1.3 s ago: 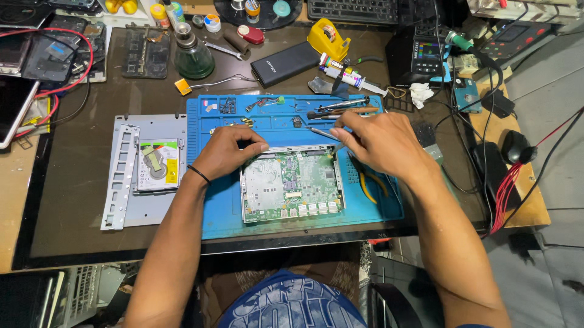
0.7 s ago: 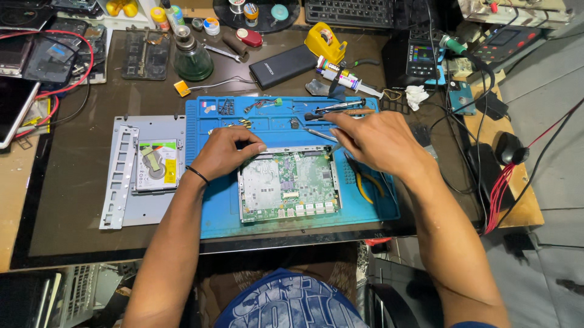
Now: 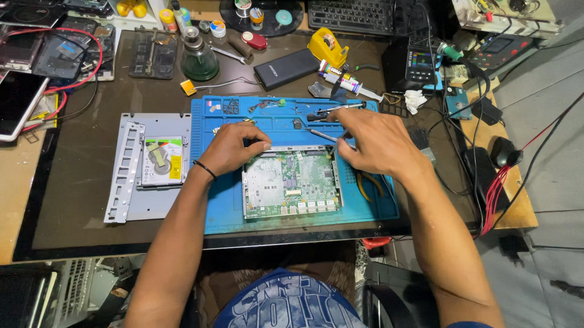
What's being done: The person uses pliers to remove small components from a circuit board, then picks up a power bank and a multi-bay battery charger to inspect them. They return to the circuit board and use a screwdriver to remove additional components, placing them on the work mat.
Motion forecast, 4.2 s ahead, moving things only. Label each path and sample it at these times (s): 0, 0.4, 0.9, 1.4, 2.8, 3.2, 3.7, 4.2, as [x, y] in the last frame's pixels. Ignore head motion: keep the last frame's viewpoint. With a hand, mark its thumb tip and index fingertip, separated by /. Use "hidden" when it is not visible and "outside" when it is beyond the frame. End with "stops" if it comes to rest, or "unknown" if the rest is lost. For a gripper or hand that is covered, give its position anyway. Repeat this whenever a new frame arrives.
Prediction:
slim precision screwdriver: hidden hidden [350, 141] [368, 148] [372, 196] [364, 192] [352, 184] [348, 189]
left hand: [267, 144]/[272, 141] [305, 151]/[309, 146] [329, 157]/[328, 147] [315, 141]/[319, 137] [249, 132]/[252, 126] [264, 139]/[267, 137] [270, 146]/[271, 145] [271, 146]/[272, 145]
right hand: [338, 141]/[340, 129] [338, 142]/[336, 123] [343, 142]/[346, 134] [367, 149]/[368, 139] [369, 192]/[375, 188] [362, 189]/[363, 184] [353, 185]/[358, 185] [352, 179]/[361, 182]

